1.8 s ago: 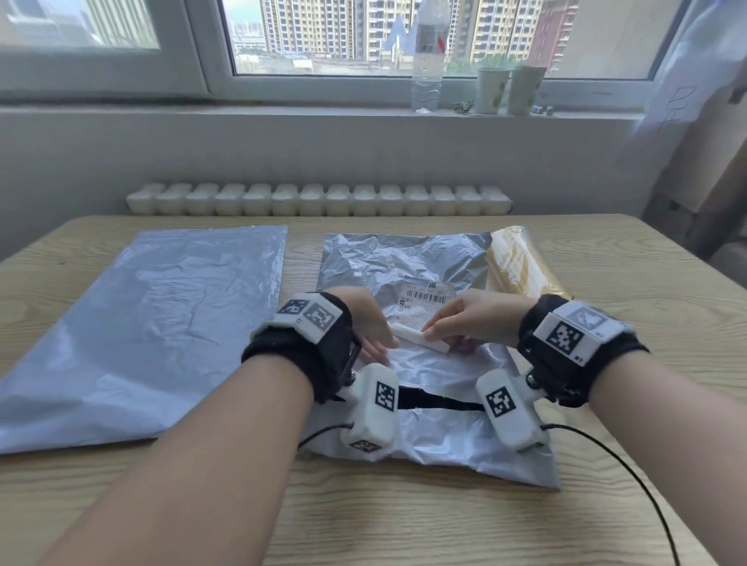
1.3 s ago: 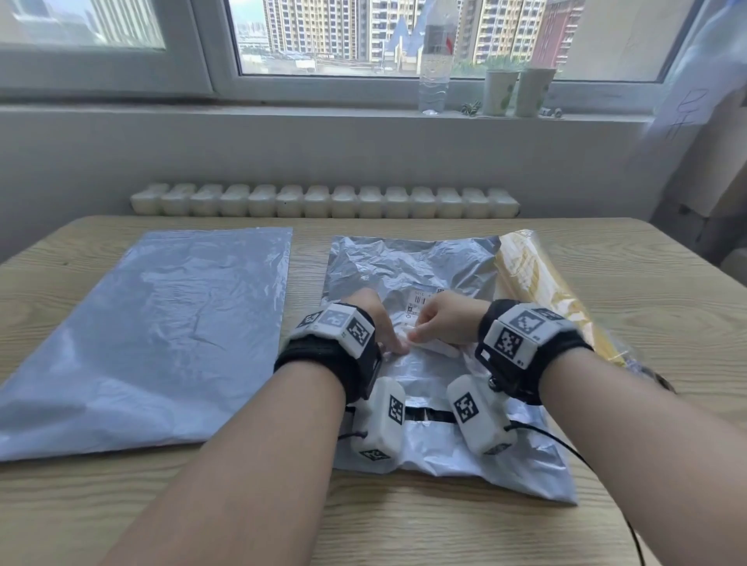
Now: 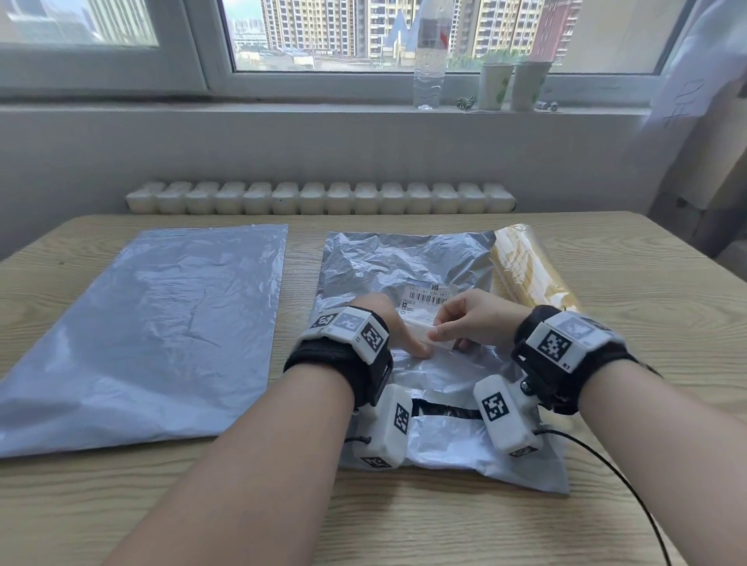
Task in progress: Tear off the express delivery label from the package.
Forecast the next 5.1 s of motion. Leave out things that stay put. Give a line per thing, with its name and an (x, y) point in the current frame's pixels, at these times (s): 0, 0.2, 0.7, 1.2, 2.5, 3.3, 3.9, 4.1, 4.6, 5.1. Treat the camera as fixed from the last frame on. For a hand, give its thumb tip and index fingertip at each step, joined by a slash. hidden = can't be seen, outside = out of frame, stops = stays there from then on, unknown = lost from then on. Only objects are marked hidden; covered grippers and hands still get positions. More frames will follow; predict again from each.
white shipping label: (425, 314) (425, 314) (425, 313) (426, 313) (427, 324) (423, 330) stops
left hand: (435, 349)/(394, 323) (434, 352)/(392, 327) (434, 354)/(389, 331) (423, 392)/(388, 369) (432, 359)/(404, 355) (426, 368)/(404, 365) (429, 365)/(406, 365) (428, 364)/(405, 366) (424, 365)/(405, 367) (399, 326)/(388, 324)
right hand: (426, 337)/(436, 337) (427, 335)/(438, 335) (428, 333)/(438, 333) (427, 325)/(437, 330) (425, 342)/(436, 349) (428, 334)/(441, 343) (430, 331)/(441, 341) (431, 330)/(440, 341) (430, 307)/(430, 331) (412, 333)/(421, 332)

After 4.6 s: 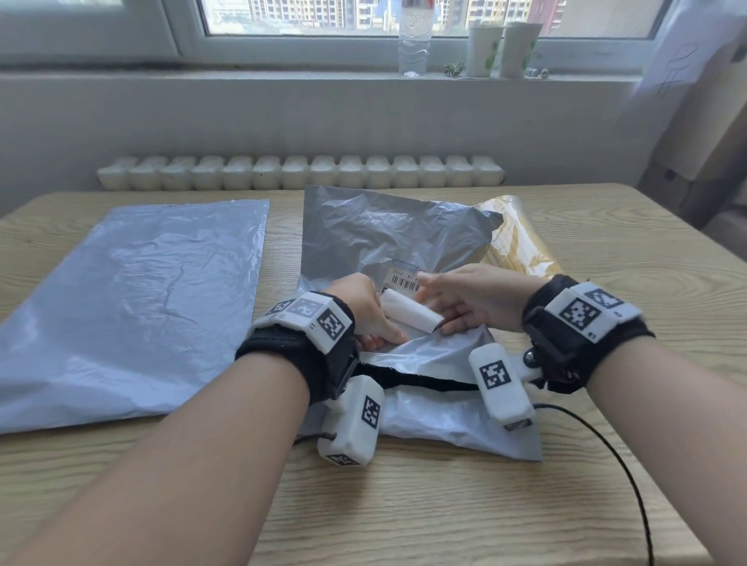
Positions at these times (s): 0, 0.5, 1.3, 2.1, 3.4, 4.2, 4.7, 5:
white shipping label: (409, 303) (410, 305) (413, 303) (416, 295) (428, 285) (426, 300) stops
left hand: (406, 338)/(387, 340) (381, 298)/(370, 297) (389, 319)/(379, 280) (418, 330)/(381, 278) (415, 334)/(380, 275) (386, 288)/(376, 273) stops
right hand: (412, 279)/(413, 304) (394, 306)/(404, 305) (406, 292)/(421, 298) (421, 314)/(435, 309) (440, 295)/(439, 287) (414, 282)/(430, 288) (429, 284)/(434, 279) (406, 272)/(410, 286)

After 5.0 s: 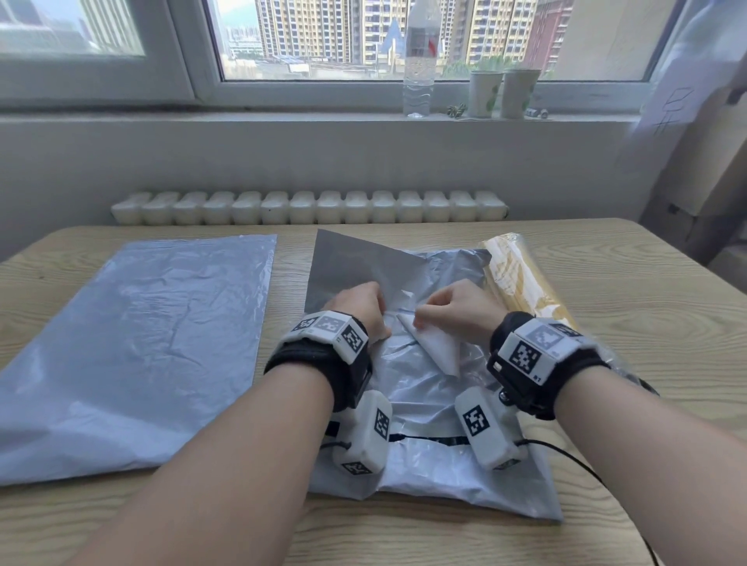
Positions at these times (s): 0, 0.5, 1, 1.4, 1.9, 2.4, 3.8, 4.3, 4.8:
white shipping label: (433, 341) (433, 340) (436, 341) (438, 341) (447, 338) (441, 316) (448, 339) (452, 337) (455, 337)
left hand: (388, 328)/(383, 309) (403, 327)/(388, 308) (397, 329)/(395, 304) (397, 330)/(395, 304) (424, 350)/(398, 308) (432, 351)/(396, 309) (422, 352)/(393, 312) (422, 335)/(397, 330) (418, 335)/(393, 327)
right hand: (412, 313)/(415, 326) (409, 314)/(424, 320) (424, 314)/(437, 321) (431, 314)/(446, 320) (422, 303)/(449, 338) (441, 328)/(442, 313) (437, 320)/(446, 300) (449, 322)/(457, 327) (456, 319)/(461, 326)

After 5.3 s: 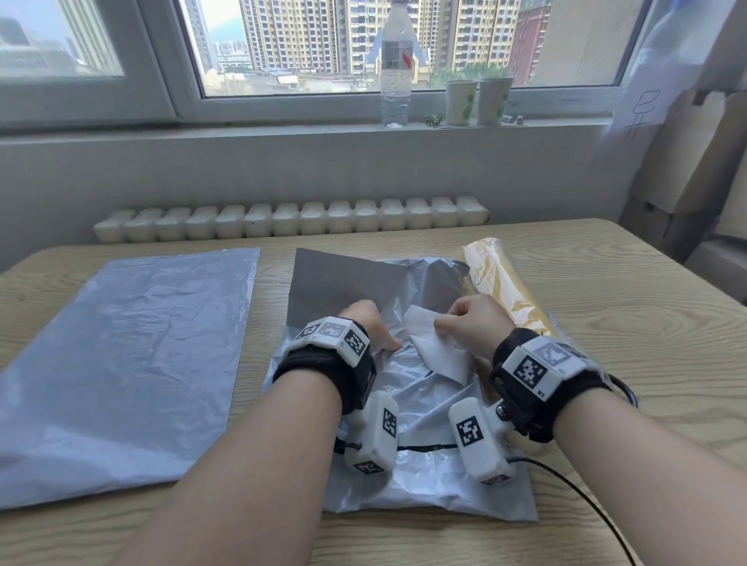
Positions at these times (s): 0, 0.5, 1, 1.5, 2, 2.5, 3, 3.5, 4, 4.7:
white shipping label: (438, 342) (440, 341) (441, 338) (442, 337) (446, 330) (450, 322) (458, 323) (467, 316) (476, 271) (474, 282)
crumpled slit gray mailer bag: (406, 379) (406, 379) (406, 378) (405, 377) (405, 375) (406, 372) (410, 371) (412, 372) (400, 361) (356, 291)
left hand: (400, 342)/(376, 334) (402, 342)/(377, 335) (382, 340)/(405, 326) (416, 343)/(399, 315) (412, 344)/(398, 314) (411, 346)/(401, 318) (433, 336)/(396, 329) (425, 337)/(396, 330) (369, 270)/(364, 268) (312, 147)/(312, 144)
right hand: (439, 324)/(444, 333) (443, 320)/(447, 330) (447, 315)/(444, 304) (445, 310)/(446, 301) (451, 303)/(450, 296) (457, 294)/(454, 289) (462, 298)/(460, 293) (472, 290)/(470, 288) (484, 252)/(482, 261) (482, 259)/(474, 279)

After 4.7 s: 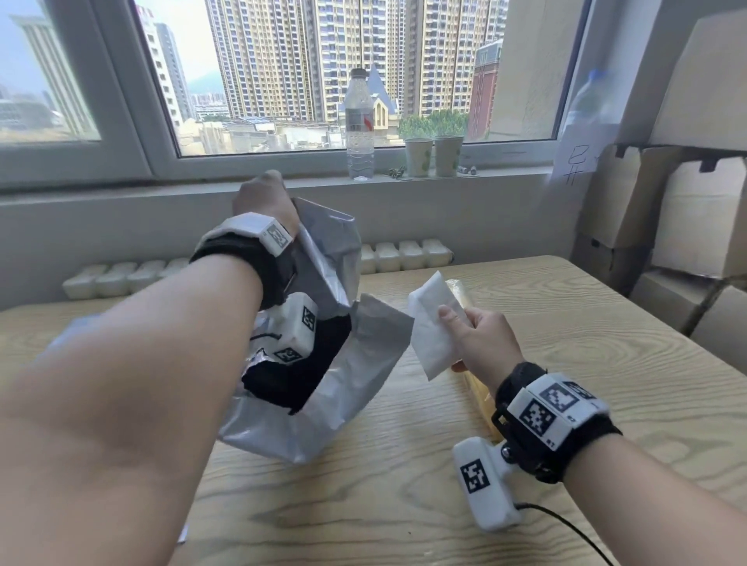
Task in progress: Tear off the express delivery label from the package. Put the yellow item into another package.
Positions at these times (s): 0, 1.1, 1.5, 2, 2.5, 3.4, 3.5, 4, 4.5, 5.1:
white shipping label: (434, 326) (438, 334) (419, 380) (426, 393) (437, 415) (445, 417) (444, 410) stops
crumpled slit gray mailer bag: (327, 338) (335, 300) (326, 315) stops
left hand: (280, 207)/(281, 204) (364, 371)/(371, 348) (404, 345)/(406, 345) (397, 361)/(411, 360) (428, 384)/(433, 369) (414, 392)/(424, 395) (406, 388)/(419, 392) (392, 389)/(405, 395) (266, 416)/(275, 417) outside
right hand: (439, 305)/(435, 322) (450, 315)/(443, 338) (428, 361)/(434, 371) (445, 385)/(441, 362) (451, 420)/(450, 414) (467, 422)/(453, 417) (468, 417)/(457, 417) (457, 401)/(450, 397) (319, 423)/(317, 432) (164, 497)/(175, 462)

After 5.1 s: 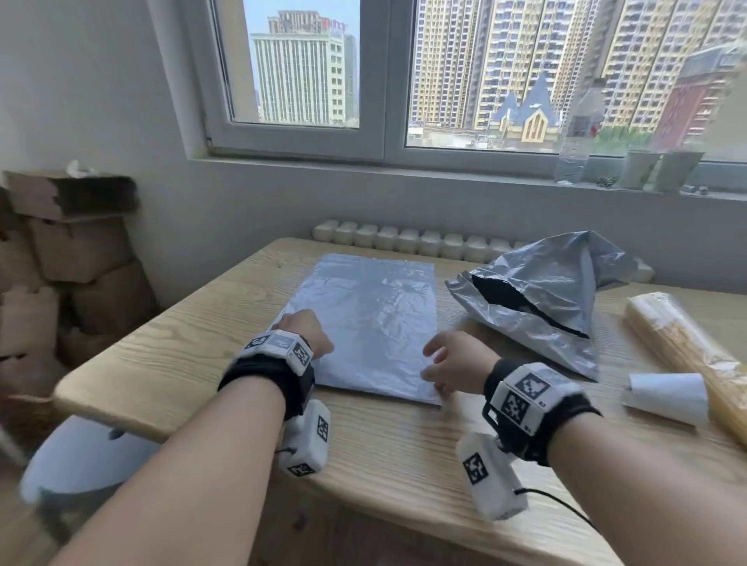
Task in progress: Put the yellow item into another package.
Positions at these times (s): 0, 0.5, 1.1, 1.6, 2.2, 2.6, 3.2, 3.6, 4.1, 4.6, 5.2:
smooth flat gray mailer bag: (368, 321) (354, 319) (340, 313) (316, 342) (303, 349) (297, 354) (335, 343) (335, 343) (301, 340) (292, 340) (265, 338)
yellow item in clear plastic wrap: (698, 356) (698, 356) (698, 356) (698, 356) (698, 356) (698, 356) (698, 356) (709, 363) (741, 249) (611, 311) (545, 343)
left hand: (325, 347)/(319, 343) (438, 366)/(401, 350) (361, 382)/(359, 370) (409, 339)/(400, 320) (423, 338)/(424, 332) (409, 386)/(400, 377) (610, 350)/(605, 354) (602, 351)/(602, 356) (481, 357)/(457, 334) (440, 322)/(433, 297) (431, 311)/(429, 268)
right hand: (424, 375)/(426, 358) (471, 367)/(447, 360) (451, 374)/(442, 358) (452, 365)/(446, 350) (481, 349)/(483, 330) (502, 345)/(492, 342) (704, 353)/(690, 341) (713, 398)/(741, 366) (686, 284)/outside (626, 349)/(616, 314) (571, 377)/(551, 347)

